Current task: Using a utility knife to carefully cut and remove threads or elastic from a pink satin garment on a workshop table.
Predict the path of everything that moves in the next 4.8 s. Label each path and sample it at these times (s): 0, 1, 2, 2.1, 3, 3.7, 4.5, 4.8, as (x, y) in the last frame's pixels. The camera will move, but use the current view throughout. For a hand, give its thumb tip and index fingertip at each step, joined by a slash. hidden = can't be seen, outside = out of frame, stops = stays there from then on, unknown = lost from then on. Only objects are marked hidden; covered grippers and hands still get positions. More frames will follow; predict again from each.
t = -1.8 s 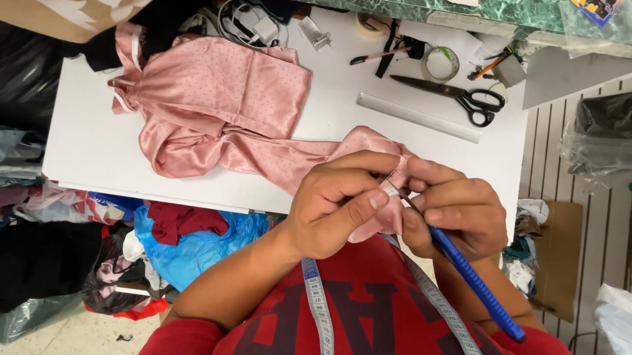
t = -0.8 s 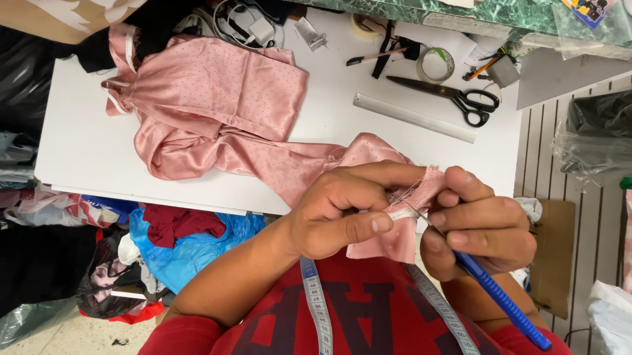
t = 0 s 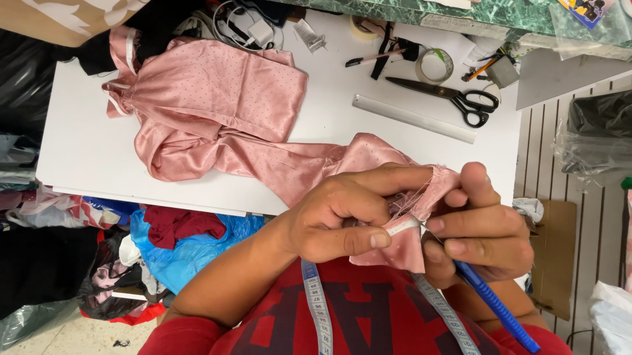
blue utility knife: (480, 288) (433, 198) (474, 193) (504, 236) (455, 239) (478, 256) (468, 267) (500, 280)
left hand: (386, 237)/(372, 249) (356, 163)/(344, 174) (366, 149)/(370, 171) (369, 145)/(387, 153) (382, 170)/(398, 183) (386, 202)/(378, 219) (381, 216)/(403, 232) (382, 241)/(368, 250)
right hand: (436, 246)/(451, 249) (379, 146)/(399, 150) (414, 145)/(411, 131) (454, 193)/(433, 179) (410, 190)/(429, 191) (423, 212)/(450, 216) (420, 227)/(442, 229) (451, 243)/(481, 253)

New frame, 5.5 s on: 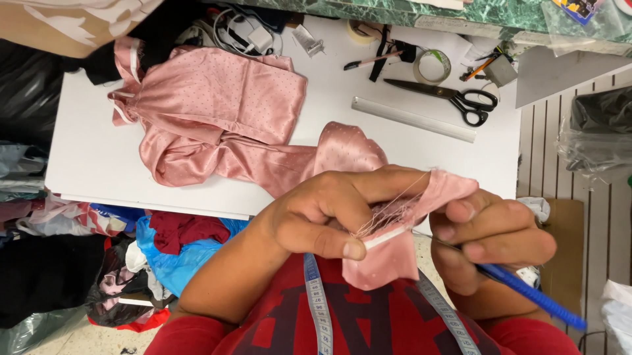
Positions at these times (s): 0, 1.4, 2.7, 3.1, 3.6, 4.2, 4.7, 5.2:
blue utility knife: (506, 278) (499, 233) (453, 199) (442, 225) (441, 234) (483, 271) (482, 271) (471, 268)
pink satin garment: (247, 139) (252, 135) (236, 133) (234, 134) (234, 135) (238, 145) (237, 153) (237, 147)
left hand: (355, 255)/(348, 257) (343, 219)/(346, 222) (349, 153)/(338, 183) (369, 158)/(374, 180) (379, 172)/(386, 192) (392, 219)/(406, 231) (393, 224)/(393, 233) (395, 224)/(418, 230)
right hand: (453, 243)/(479, 256) (476, 195)/(481, 174) (386, 165)/(395, 149) (409, 196)/(441, 185) (407, 207)/(426, 199) (460, 245)/(486, 250) (441, 233)/(457, 238) (436, 228)/(450, 237)

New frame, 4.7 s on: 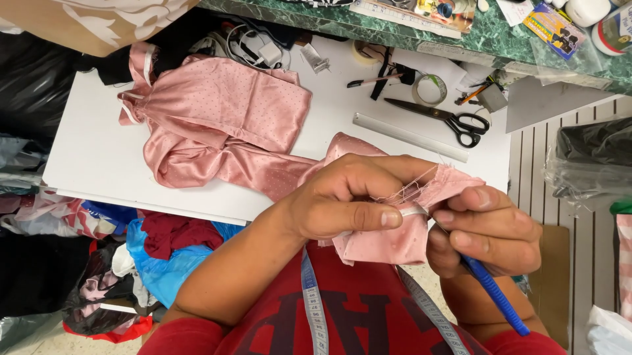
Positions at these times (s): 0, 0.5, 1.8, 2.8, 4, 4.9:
blue utility knife: (478, 271) (468, 269) (503, 283) (411, 214) (540, 244) (607, 286)
pink satin garment: (253, 148) (253, 143) (252, 140) (256, 144) (337, 133) (345, 160)
left hand: (399, 219)/(396, 231) (400, 219)/(420, 229) (359, 240)/(362, 247) (348, 190)/(332, 215) (492, 191)/(496, 219) (511, 263)/(490, 278)
right hand: (440, 235)/(455, 239) (435, 230)/(449, 239) (485, 271)/(498, 256) (361, 166)/(385, 170) (480, 207)/(505, 209) (539, 255)/(555, 249)

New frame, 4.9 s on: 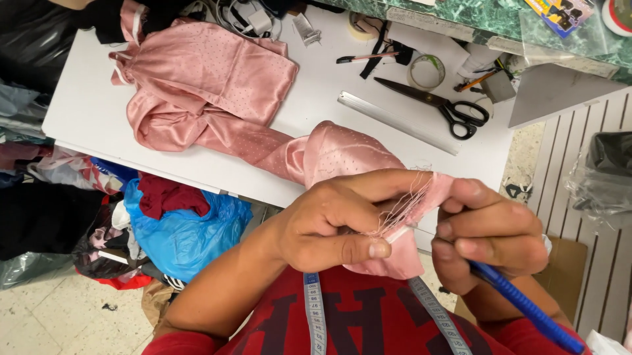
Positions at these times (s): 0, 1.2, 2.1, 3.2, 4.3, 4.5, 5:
blue utility knife: (506, 290) (467, 276) (431, 196) (414, 212) (435, 266) (449, 272) (452, 270)
pink satin garment: (239, 120) (232, 118) (235, 112) (218, 116) (216, 109) (216, 110) (218, 115)
left hand: (387, 248)/(380, 263) (359, 249)/(373, 261) (345, 196)/(359, 203) (336, 185)/(334, 211) (355, 199)/(374, 222) (350, 214)/(374, 231) (356, 218)/(364, 231)
right hand: (447, 248)/(462, 244) (426, 237)/(445, 244) (360, 162)/(385, 148) (348, 174)/(358, 163) (396, 225)/(412, 227) (413, 234)/(433, 238) (399, 226)/(421, 235)

